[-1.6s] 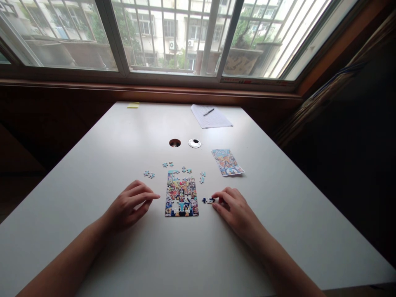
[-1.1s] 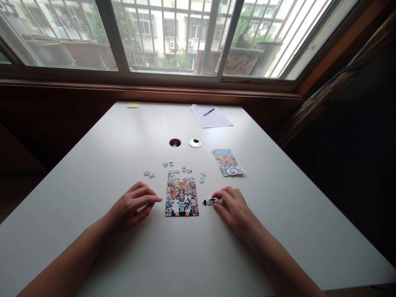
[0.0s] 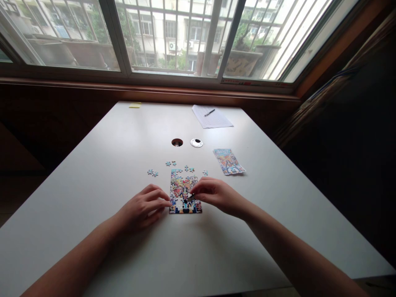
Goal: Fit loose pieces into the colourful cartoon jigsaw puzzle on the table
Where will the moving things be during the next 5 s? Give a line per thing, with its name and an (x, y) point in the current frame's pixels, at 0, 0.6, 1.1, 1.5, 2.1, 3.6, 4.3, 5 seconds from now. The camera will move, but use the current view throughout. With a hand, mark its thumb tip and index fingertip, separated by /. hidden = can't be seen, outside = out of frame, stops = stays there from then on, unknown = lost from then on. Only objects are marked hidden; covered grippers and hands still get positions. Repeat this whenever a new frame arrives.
dark blue and white jigsaw piece: (191, 197) (176, 195) (180, 192) (178, 201) (178, 203) (177, 204) (177, 204) (173, 202)
left hand: (162, 208)/(174, 207) (162, 202)/(170, 198) (166, 197)/(168, 197) (166, 214)/(172, 214) unknown
right hand: (195, 196)/(191, 196) (182, 195)/(176, 194) (184, 193)/(178, 192) (183, 201)/(179, 202) (181, 201)/(182, 203) (184, 204)/(181, 202) (180, 200)/(183, 205) (186, 199)/(188, 202)

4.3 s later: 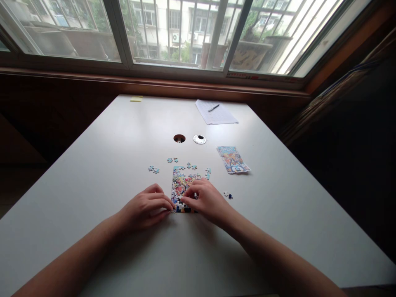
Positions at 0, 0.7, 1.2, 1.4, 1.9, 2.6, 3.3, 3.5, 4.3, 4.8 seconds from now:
dark blue and white jigsaw piece: (178, 202) (174, 201) (169, 193) (170, 193) (170, 194) (170, 194) (164, 197) (162, 198) (161, 198) (160, 202)
white jigsaw piece with navy patch: (228, 196) (228, 196) (228, 196) (228, 196) hidden hidden (227, 194) (227, 194) (222, 192) (183, 198)
dark multicoloured jigsaw piece: hidden hidden hidden (185, 197) (207, 189) (212, 199) stops
left hand: (168, 212)/(174, 212) (168, 203)/(172, 203) (166, 193)/(164, 197) (166, 194)/(165, 197) (165, 194)/(165, 197) (165, 194)/(164, 197) (160, 197)/(158, 201) (158, 198)/(155, 202) (158, 198)/(155, 202) (156, 202)/(154, 205)
right hand: (182, 198)/(185, 203) (188, 198)/(190, 200) (185, 201)/(183, 198) (186, 201)/(185, 199) (209, 188)/(208, 188) (212, 197)/(214, 197) (233, 194)/(233, 193) (231, 197)/(232, 196) (226, 190)/(227, 192) (188, 197)/(184, 200)

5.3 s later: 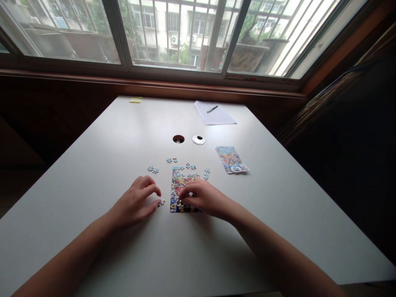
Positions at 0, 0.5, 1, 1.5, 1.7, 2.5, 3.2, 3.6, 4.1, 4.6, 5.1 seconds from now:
left hand: (159, 200)/(160, 198) (165, 210)/(176, 206) (167, 210)/(179, 206) (167, 209)/(180, 204) (167, 210)/(179, 205) (167, 208)/(179, 204) (164, 208)/(174, 207) (158, 200)/(166, 202) (152, 194)/(155, 202) (152, 192)/(155, 198) (167, 216)/(179, 211)
right hand: (184, 199)/(179, 202) (183, 200)/(180, 203) (191, 200)/(188, 203) (189, 207)/(192, 213) (190, 208)/(193, 213) (192, 208)/(187, 211) (209, 186)/(201, 187) (218, 172)/(212, 173) (242, 159)/(236, 157) (263, 152)/(258, 149) (191, 203)/(187, 200)

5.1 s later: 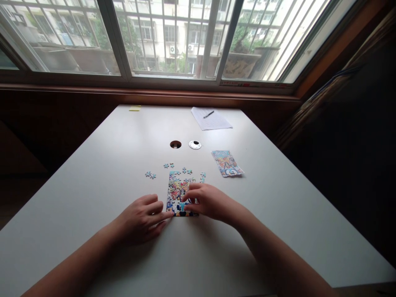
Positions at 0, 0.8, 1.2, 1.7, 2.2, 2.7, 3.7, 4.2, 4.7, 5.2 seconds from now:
white jigsaw piece with navy patch: (177, 208) (176, 207) (177, 207) (176, 208) (176, 207) (176, 207) (191, 187) (186, 191) (176, 206) (175, 208)
right hand: (187, 207)/(183, 204) (178, 213)/(174, 208) (178, 212)/(175, 207) (179, 212)/(175, 208) (179, 213)/(174, 209) (178, 210)/(176, 210) (193, 189)/(190, 185) (189, 191)/(186, 190) (179, 206)/(178, 207) (178, 206)/(176, 208)

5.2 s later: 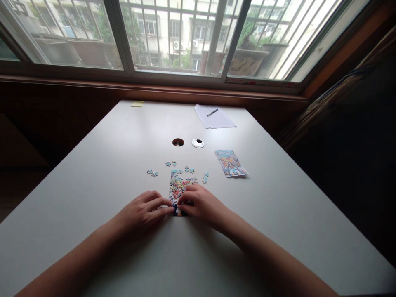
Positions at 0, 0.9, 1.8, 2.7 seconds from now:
left hand: (164, 215)/(176, 210) (165, 214)/(177, 209) (150, 190)/(160, 186) (143, 179)/(148, 178)
right hand: (180, 206)/(178, 207) (187, 211)/(189, 215) (233, 178)/(227, 177) (258, 172)/(254, 175)

